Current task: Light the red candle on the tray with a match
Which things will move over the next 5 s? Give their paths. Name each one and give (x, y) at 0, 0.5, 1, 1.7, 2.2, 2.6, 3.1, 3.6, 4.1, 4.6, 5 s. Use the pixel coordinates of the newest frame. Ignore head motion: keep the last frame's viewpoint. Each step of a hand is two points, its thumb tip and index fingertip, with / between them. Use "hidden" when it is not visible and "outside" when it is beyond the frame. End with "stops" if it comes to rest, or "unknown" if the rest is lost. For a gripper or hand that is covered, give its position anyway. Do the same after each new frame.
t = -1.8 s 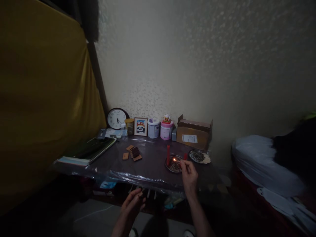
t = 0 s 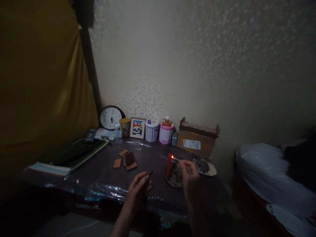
wooden match: (176, 159) (175, 156) (175, 155) (174, 155) (174, 155) (174, 155) (173, 154) (174, 155) (177, 153) (187, 165) (179, 179)
right hand: (181, 161)/(182, 163) (180, 157)/(181, 159) (179, 156)/(180, 158) (178, 156)/(179, 159) (178, 156)/(179, 158) (178, 156)/(178, 158) (177, 156)/(178, 158) (177, 155)/(178, 157) (182, 154)/(182, 157) (192, 165)/(191, 170) (184, 177)/(186, 182)

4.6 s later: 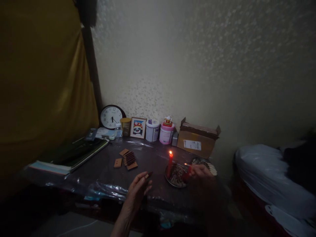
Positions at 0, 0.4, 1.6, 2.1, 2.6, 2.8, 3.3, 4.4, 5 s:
wooden match: (189, 165) (180, 179) hidden (219, 172) (214, 168) (212, 168) (212, 167) hidden hidden
small brown matchbox: (149, 175) (148, 175) (150, 176) (151, 176) (151, 177) (151, 177) (151, 177) (158, 192) (161, 197)
left hand: (144, 176)/(146, 174) (143, 178)/(145, 174) (145, 178)/(147, 174) (147, 179)/(148, 175) (147, 179)/(148, 175) (147, 179)/(147, 175) (147, 179)/(148, 175) (155, 194)/(157, 186) (160, 201)/(161, 191)
right hand: (193, 165)/(192, 170) (185, 177)/(187, 182) (229, 172)/(226, 174) (224, 173)/(222, 175) (218, 168)/(217, 171) (216, 166)/(216, 170) (216, 163)/(216, 165) (165, 200)/(163, 198) (165, 203)/(165, 196)

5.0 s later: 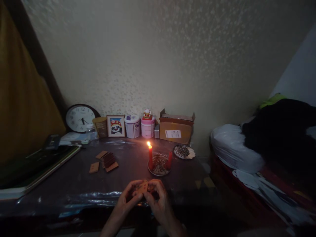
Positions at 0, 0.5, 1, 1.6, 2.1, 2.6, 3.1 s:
small brown matchbox: (143, 188) (142, 188) (143, 189) (143, 189) (144, 192) (145, 194) (145, 196)
right hand: (147, 193)/(147, 187) (146, 194)/(146, 187) (146, 194)/(146, 187) (146, 194)/(146, 188) (147, 195)/(146, 190) (148, 198)/(146, 191) (148, 199)/(147, 193)

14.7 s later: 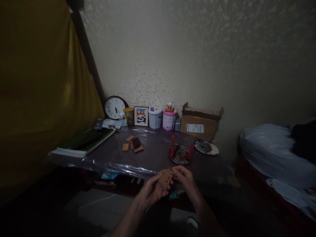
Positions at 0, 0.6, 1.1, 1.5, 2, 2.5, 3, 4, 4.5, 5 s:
wooden match: hidden hidden hidden hidden hidden hidden hidden (175, 175) (178, 168) (175, 166)
left hand: (162, 173)/(170, 171) (165, 177)/(168, 169) (164, 191)/(171, 171) (162, 190)/(170, 172) (160, 190)/(169, 174) (159, 192)/(169, 175) (159, 192)/(169, 176) (161, 190)/(169, 171) (163, 185)/(167, 166) (165, 183)/(167, 165)
right hand: (173, 169)/(172, 171) (173, 169)/(174, 172) (174, 170)/(174, 173) (174, 174)/(173, 176) (175, 177)/(170, 177) (175, 178)/(171, 179) (175, 179)/(171, 180) (180, 176)/(177, 178) (182, 170)/(182, 171) (177, 169)/(176, 170)

